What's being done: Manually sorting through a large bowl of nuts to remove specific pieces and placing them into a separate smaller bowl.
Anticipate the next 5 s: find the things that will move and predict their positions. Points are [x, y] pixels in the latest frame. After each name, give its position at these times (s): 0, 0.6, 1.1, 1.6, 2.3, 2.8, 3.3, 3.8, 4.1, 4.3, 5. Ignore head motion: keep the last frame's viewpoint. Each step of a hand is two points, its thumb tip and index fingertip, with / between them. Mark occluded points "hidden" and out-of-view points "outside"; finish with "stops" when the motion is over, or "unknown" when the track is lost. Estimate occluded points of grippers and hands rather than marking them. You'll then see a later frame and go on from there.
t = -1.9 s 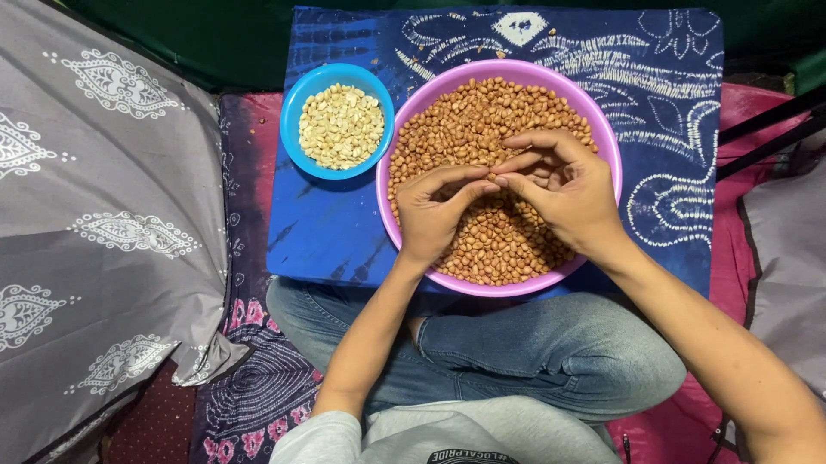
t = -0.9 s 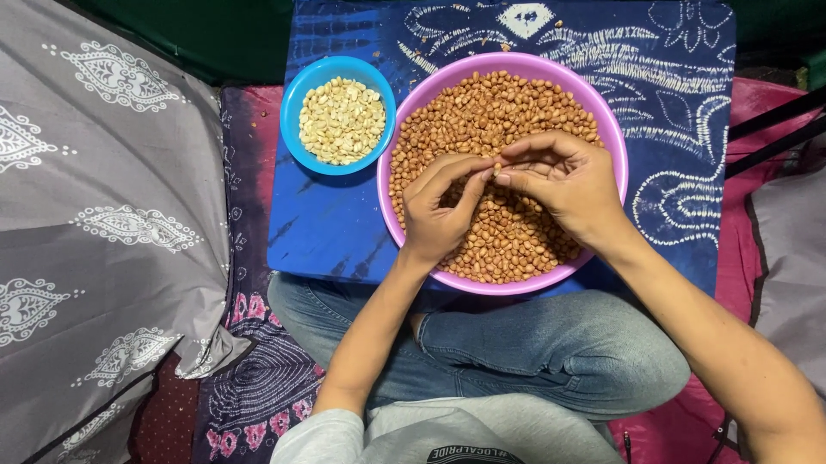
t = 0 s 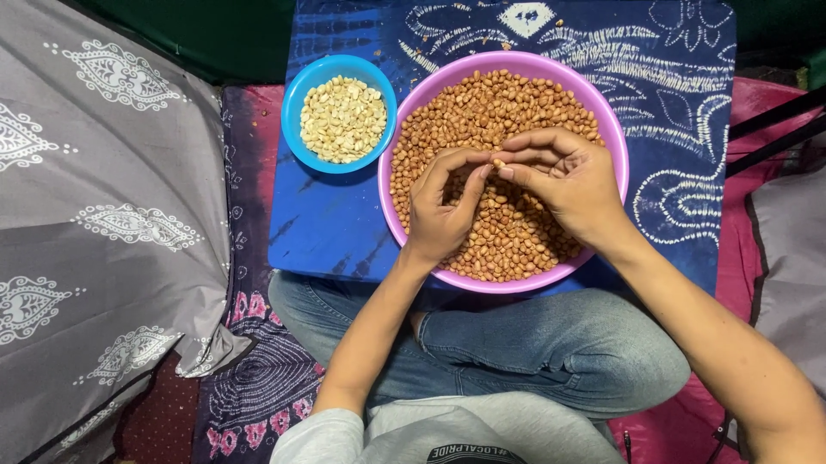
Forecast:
right hand: [508, 174]/[514, 142] [514, 164]/[521, 128] [520, 163]/[523, 116] [507, 165]/[519, 129] [502, 175]/[518, 134] [507, 165]/[519, 132] [508, 161]/[507, 149] [507, 169]/[502, 157] [507, 173]/[504, 159] [507, 181]/[508, 162] [498, 173]/[497, 156]

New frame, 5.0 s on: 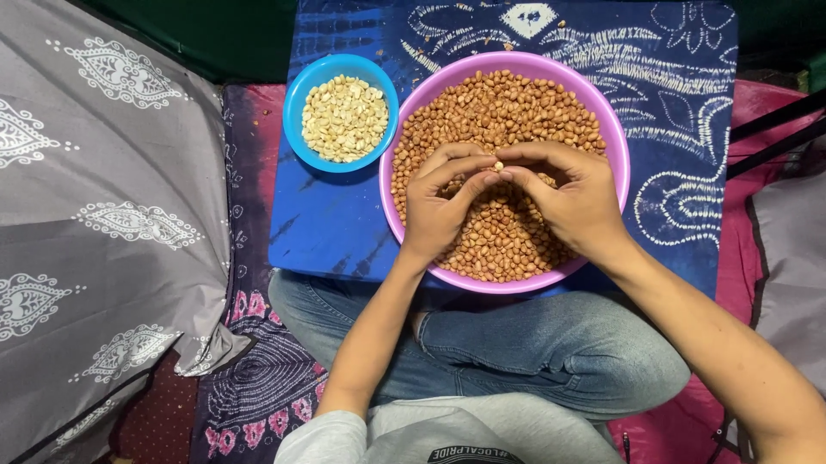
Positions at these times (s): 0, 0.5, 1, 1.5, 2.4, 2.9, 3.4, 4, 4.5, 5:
left hand: [498, 175]/[496, 160] [492, 175]/[490, 168] [489, 178]/[489, 172] [494, 180]/[490, 171] [495, 185]/[492, 176] [494, 179]/[491, 171] [491, 175]/[495, 172] [484, 168]/[491, 165] [466, 160]/[474, 171] [483, 161]/[492, 147]
right hand: [501, 172]/[499, 156] [509, 174]/[501, 172] [508, 178]/[506, 172] [512, 176]/[508, 170] [507, 189]/[508, 180] [508, 190]/[509, 169] [512, 180]/[517, 160] [512, 178]/[510, 162] [517, 168]/[518, 146] [509, 172]/[506, 153]

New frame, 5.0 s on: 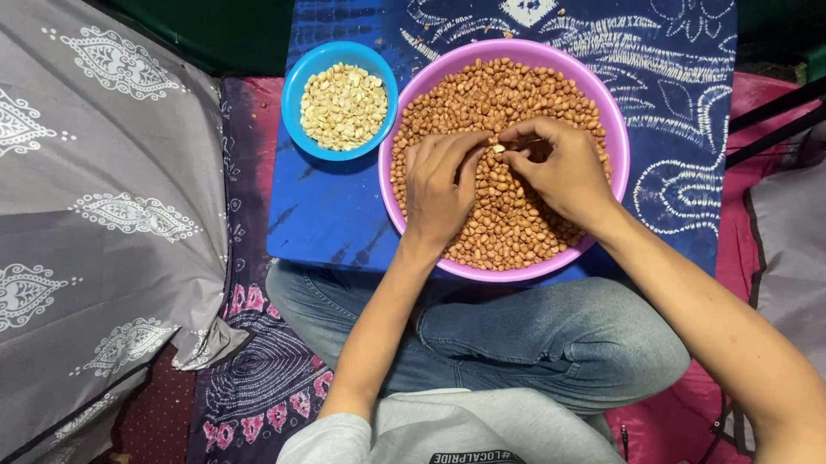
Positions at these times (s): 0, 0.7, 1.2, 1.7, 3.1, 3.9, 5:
peanut: [498, 148] [507, 147] [515, 146] hidden [502, 165] hidden [323, 111]
left hand: [480, 147]/[489, 133] [488, 159]/[485, 133] [490, 155]/[484, 129] [490, 161]/[498, 147] [491, 165]/[494, 162] [480, 154]/[477, 148] [316, 118]/[308, 101]
right hand: [506, 159]/[504, 140] [506, 152]/[513, 127] [510, 146]/[518, 123] [513, 149]/[508, 148] [510, 156]/[503, 154] [492, 155]/[486, 146] [342, 114]/[327, 105]

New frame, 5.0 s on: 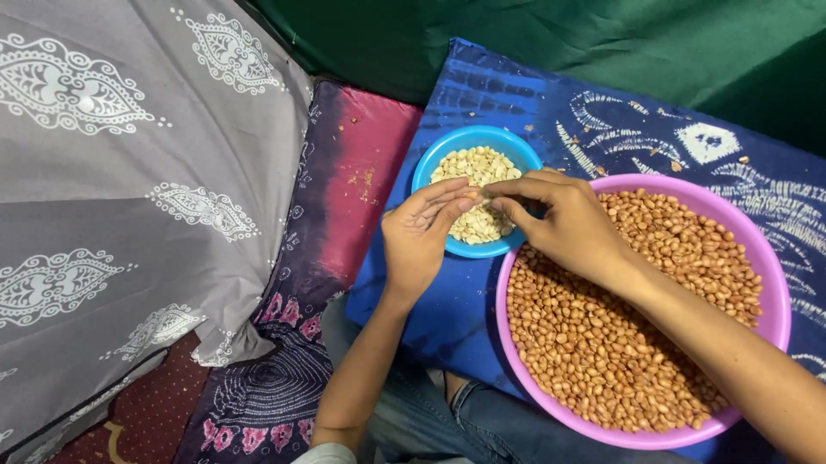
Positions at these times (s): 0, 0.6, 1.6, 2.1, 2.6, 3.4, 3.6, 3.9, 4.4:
peanut: hidden hidden [659, 307] [647, 299] [646, 306] [651, 298] stops
left hand: [471, 199]/[468, 178] [573, 253]/[565, 204] [652, 317]/[660, 275] [640, 305]/[651, 286] [636, 302]/[644, 300] [636, 301]/[649, 298] stops
right hand: [502, 205]/[489, 190] [594, 256]/[607, 229] [673, 306]/[705, 276] [685, 316]/[718, 281] [657, 319]/[688, 264] [665, 303]/[663, 274] [659, 310]/[654, 291] [653, 310]/[657, 290] [648, 304]/[670, 281]

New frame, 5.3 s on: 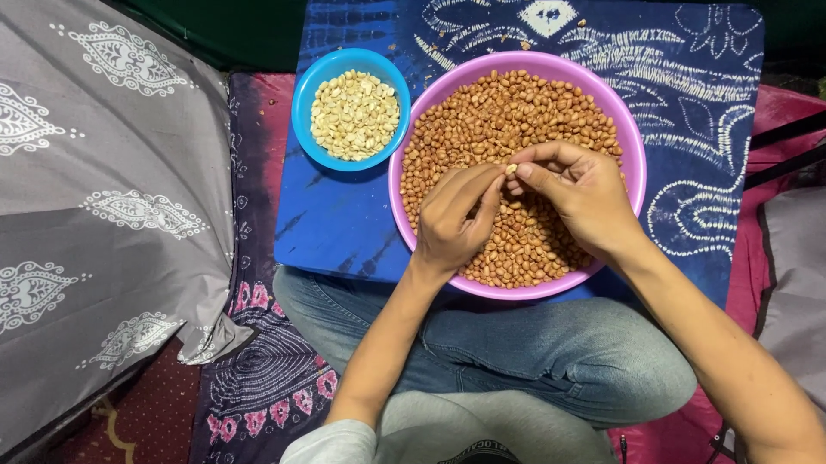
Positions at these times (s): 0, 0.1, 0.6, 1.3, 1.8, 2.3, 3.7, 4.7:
left hand: [497, 177]/[504, 167] [497, 178]/[503, 168] [499, 179]/[499, 175] [495, 175]/[497, 170] [490, 175]/[492, 172] [480, 171]/[482, 178] [503, 185]/[500, 168] [498, 183]/[496, 164]

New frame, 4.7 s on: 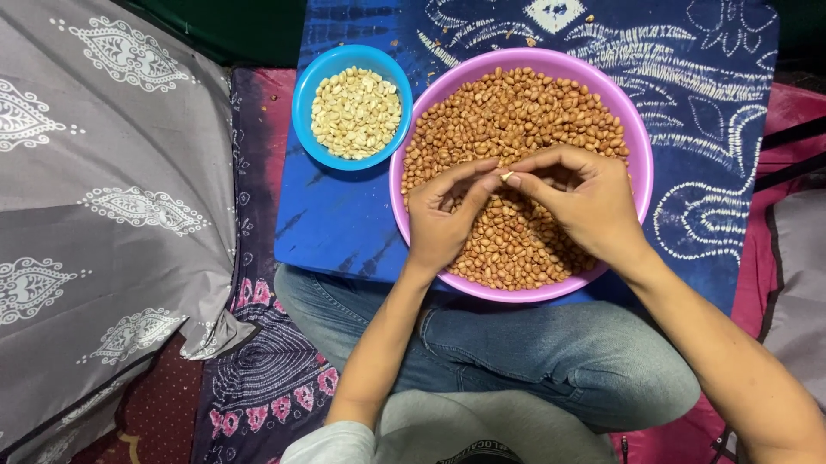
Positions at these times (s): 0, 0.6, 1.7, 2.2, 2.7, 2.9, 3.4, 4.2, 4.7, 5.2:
peanut: [506, 175] hidden [439, 223] [439, 223] [439, 223] hidden hidden hidden hidden hidden
left hand: [497, 182]/[495, 163] [477, 181]/[491, 182] [527, 138]/[531, 71] [528, 187]/[548, 136] [419, 222]/[415, 193] [439, 232]/[431, 201] [435, 225]/[424, 198] [370, 166]/[355, 146] [352, 158]/[352, 137] [383, 202]/[392, 167]
right hand: [515, 186]/[519, 170] [506, 194]/[498, 168] [542, 173]/[492, 150] [541, 149]/[537, 91] [495, 197]/[484, 184] [465, 221]/[438, 195] [444, 225]/[424, 183] [387, 157]/[373, 114] [396, 154]/[381, 153] [423, 205]/[413, 191]

